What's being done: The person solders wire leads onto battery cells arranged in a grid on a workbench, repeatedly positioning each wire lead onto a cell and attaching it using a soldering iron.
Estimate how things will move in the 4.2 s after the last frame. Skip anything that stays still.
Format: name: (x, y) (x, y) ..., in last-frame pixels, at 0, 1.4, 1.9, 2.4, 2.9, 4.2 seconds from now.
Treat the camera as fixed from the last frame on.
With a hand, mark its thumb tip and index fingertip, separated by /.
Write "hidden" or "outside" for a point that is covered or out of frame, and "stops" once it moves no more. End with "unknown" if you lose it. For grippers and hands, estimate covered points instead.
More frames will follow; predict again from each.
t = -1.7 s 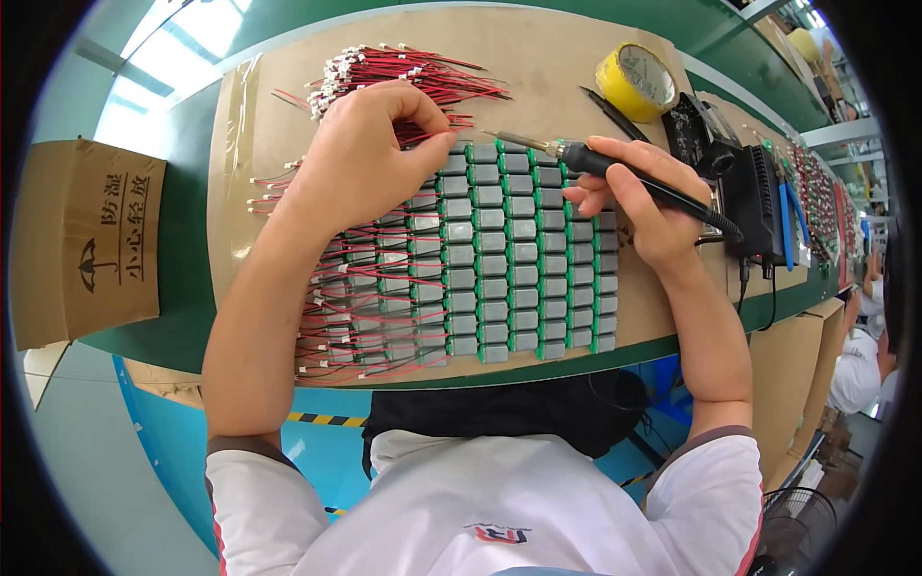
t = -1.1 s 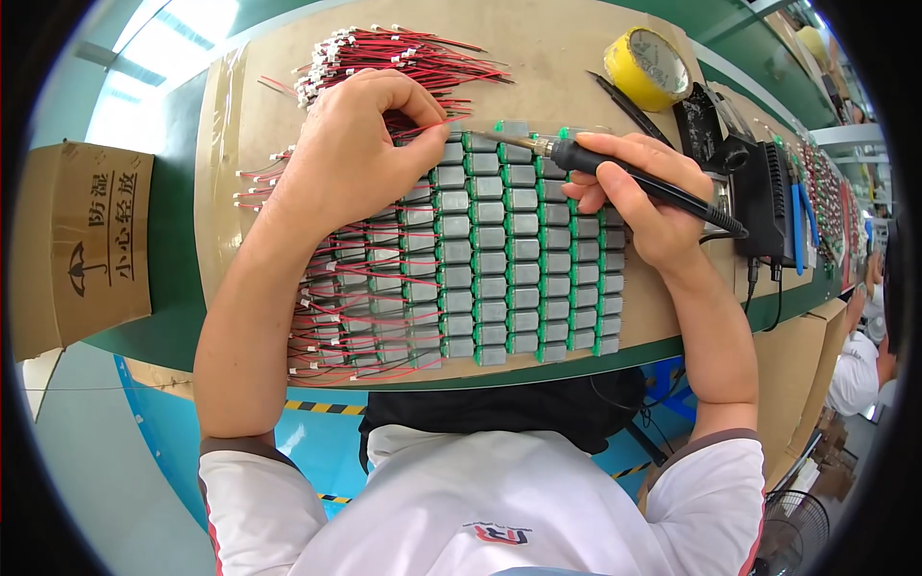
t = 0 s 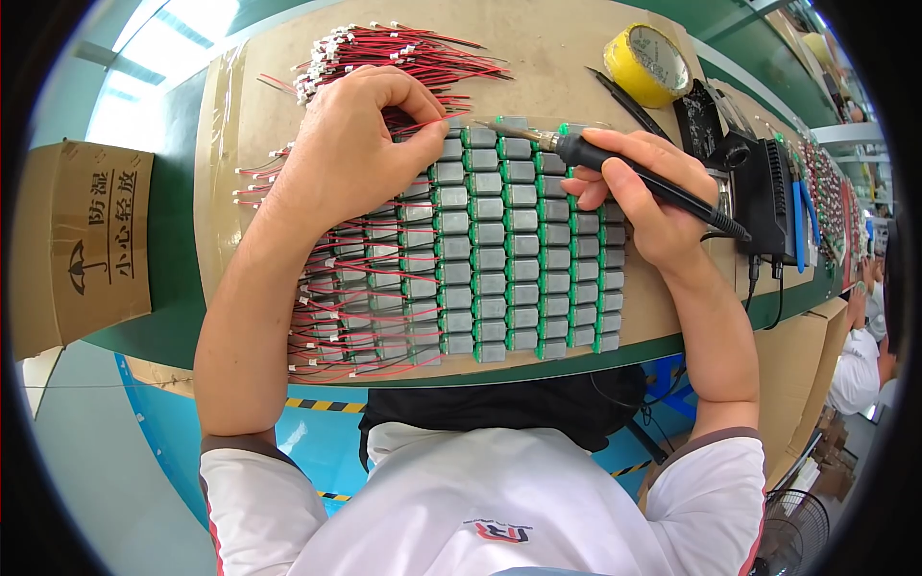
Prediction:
black soldering iron: (612, 163) (517, 113) (533, 119) (639, 166) (614, 172) (606, 173)
red and black wire lead with white plug: (412, 128) (424, 120) (427, 114) (414, 126) (412, 135) hidden
left hand: (429, 128)/(415, 128) (434, 125)/(422, 118) (437, 127)/(428, 115) (443, 135)/(440, 119) (431, 143)/(417, 137) unknown
right hand: (603, 164)/(583, 131) (479, 116)/(462, 96) (496, 118)/(478, 87) (632, 165)/(614, 125) (603, 174)/(585, 141) (597, 177)/(579, 143)

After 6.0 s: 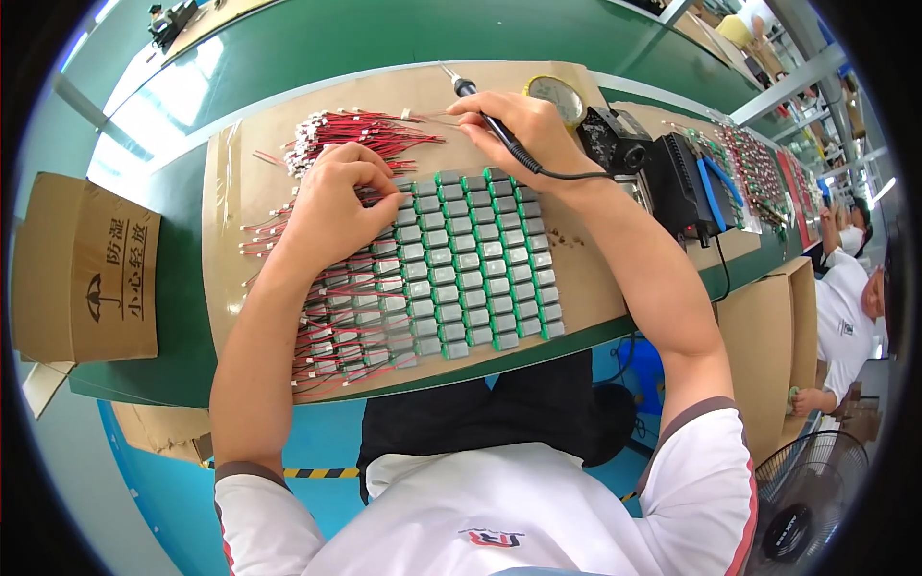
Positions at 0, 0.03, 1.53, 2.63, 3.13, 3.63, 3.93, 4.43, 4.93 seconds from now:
black soldering iron: (491, 122) (493, 122) (457, 158) (475, 170) (500, 142) (484, 151) (551, 167) (532, 196) (530, 199)
red and black wire lead with white plug: (436, 120) (440, 121) (394, 156) (403, 182) (421, 182) (394, 188) (377, 192) (384, 201) (384, 201)
left hand: (394, 199)/(384, 196) (394, 200)/(385, 196) (373, 168)/(374, 152) (386, 204)/(394, 176) (432, 184)/(425, 188) (407, 191)/(400, 192) (392, 193)/(378, 195) (393, 204)/(379, 204) (390, 205)/(381, 206)
right hand: (472, 118)/(460, 106) (472, 121)/(460, 109) (443, 162)/(427, 141) (437, 191)/(432, 159) (452, 173)/(450, 129) (449, 176)/(440, 135) (552, 175)/(528, 131) (526, 194)/(507, 179) (522, 197)/(503, 183)

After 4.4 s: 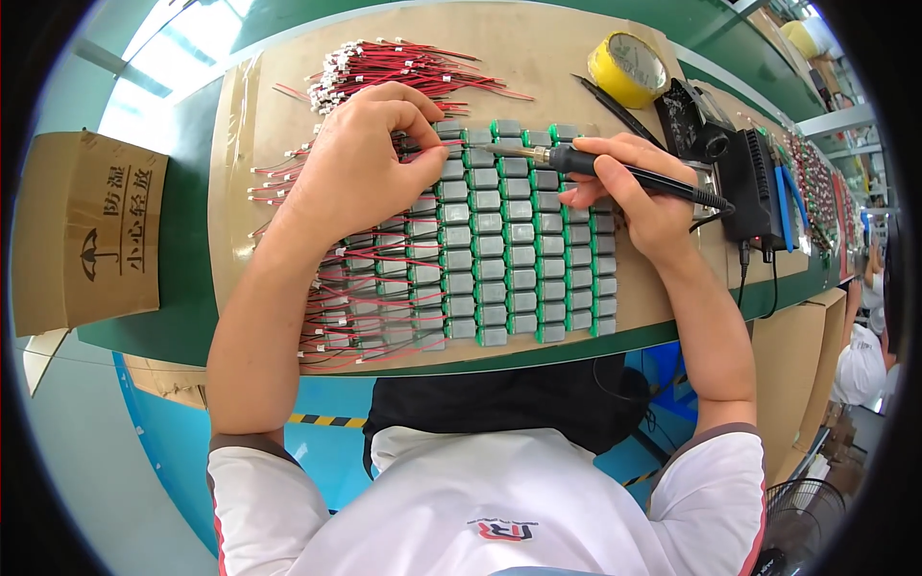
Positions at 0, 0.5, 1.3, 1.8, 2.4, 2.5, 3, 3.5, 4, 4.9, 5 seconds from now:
right hand: (596, 163)/(575, 142) (590, 166)/(570, 145) (592, 168)/(570, 147) (597, 165)/(575, 144) (599, 165)/(576, 145) (601, 164)/(578, 144) (602, 165)/(579, 145) (615, 164)/(582, 142) (602, 172)/(579, 153) (595, 175)/(573, 155) (595, 176)/(573, 156)

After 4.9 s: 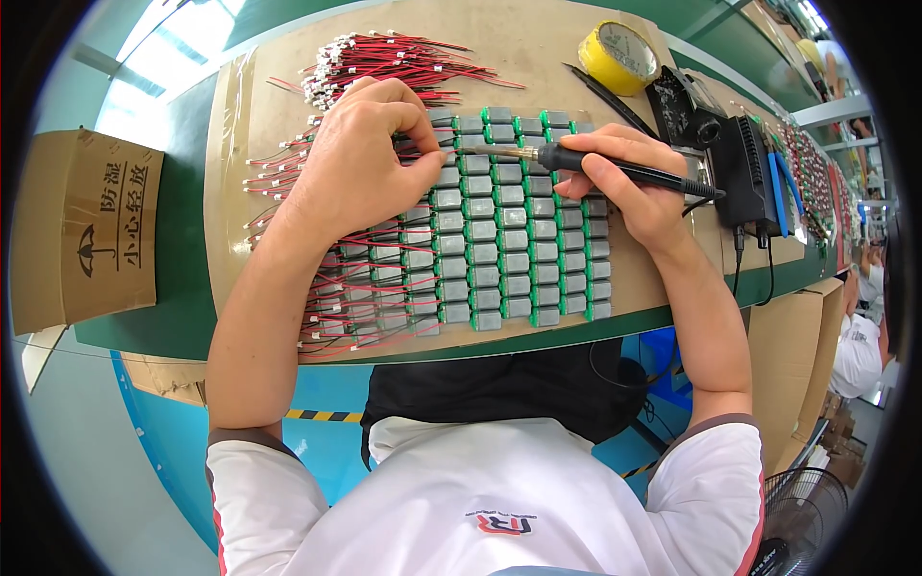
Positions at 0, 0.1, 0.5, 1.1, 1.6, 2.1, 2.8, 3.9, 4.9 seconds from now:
black soldering iron: (591, 163) (590, 163) (596, 160) (520, 47) (512, 48) (577, 74) (570, 113) (588, 134) (597, 168)
red and black wire lead with white plug: hidden hidden hidden hidden (459, 66) (519, 92) (459, 130) (404, 138) (431, 152)
left hand: (427, 155)/(416, 153) (427, 156)/(416, 153) (427, 153)/(417, 152) (435, 157)/(421, 153) (435, 155)/(420, 149) (434, 158)/(427, 144) (441, 151)/(440, 137) (425, 148)/(413, 139) (421, 160)/(409, 161)
right hand: (587, 160)/(564, 140) (587, 161)/(565, 141) (592, 155)/(569, 133) (495, 67)/(481, 40) (498, 63)/(478, 39) (541, 90)/(528, 56) (512, 147)/(516, 100) (542, 132)/(532, 81) (589, 167)/(567, 144)

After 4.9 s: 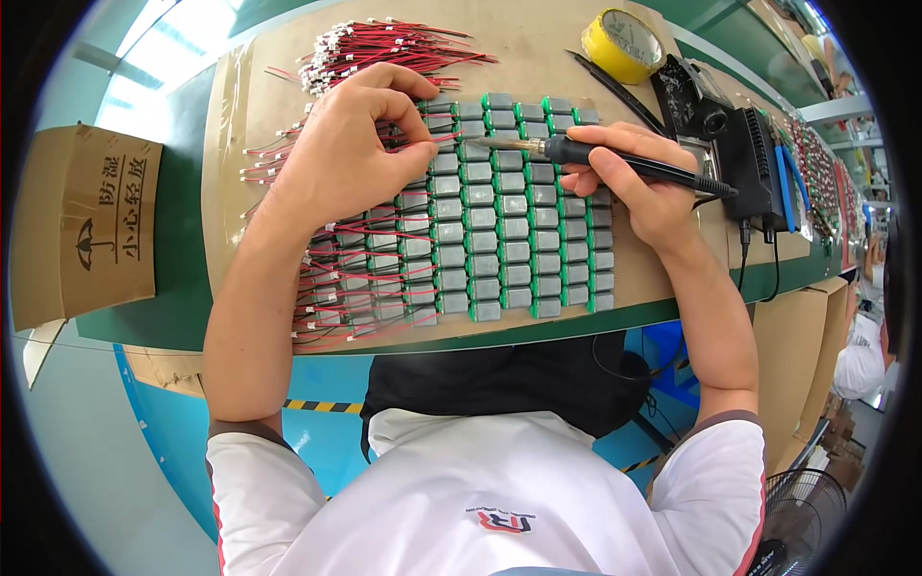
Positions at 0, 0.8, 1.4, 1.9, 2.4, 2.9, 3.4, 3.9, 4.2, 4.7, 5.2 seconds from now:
black soldering iron: (599, 156) (596, 157) (598, 157) (596, 158) (604, 155) (566, 124) (507, 116) (512, 124) (607, 152) (598, 174) (596, 176)
right hand: (592, 155)/(569, 131) (588, 158)/(567, 133) (590, 157)/(569, 132) (588, 158)/(567, 133) (600, 153)/(577, 125) (530, 135)/(515, 108) (477, 133)/(454, 102) (484, 138)/(459, 103) (594, 170)/(582, 109) (591, 174)/(571, 148) (588, 177)/(568, 151)

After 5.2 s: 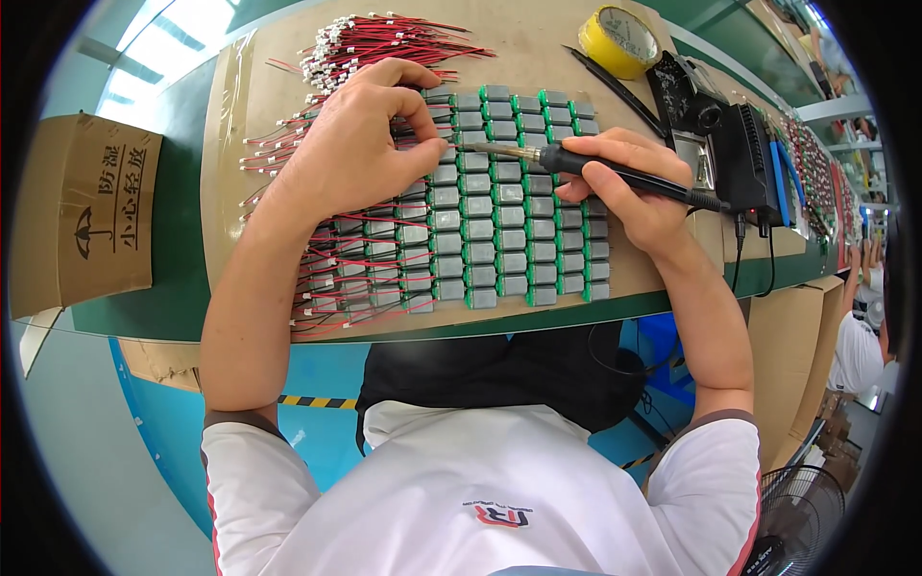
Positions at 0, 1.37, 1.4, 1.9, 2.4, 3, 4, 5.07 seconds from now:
black soldering iron: (592, 167) (490, 31) (491, 30) (559, 25) (542, 119) (555, 109) (609, 165) (599, 172)
red and black wire lead with white plug: hidden (432, 32) (432, 30) (483, 27) (462, 130) (463, 127) (426, 147) (425, 149)
left hand: (427, 141)/(410, 139) (441, 151)/(429, 143) (441, 151)/(430, 143) (443, 148)/(428, 141) (433, 143)/(436, 108) (447, 145)/(451, 128) (429, 152)/(414, 148) (432, 153)/(415, 150)
right hand: (584, 168)/(565, 142) (470, 42)/(453, 25) (473, 39)/(456, 23) (520, 36)/(509, 5) (516, 136)/(502, 111) (511, 137)/(506, 92) (602, 160)/(583, 129) (589, 173)/(568, 149)

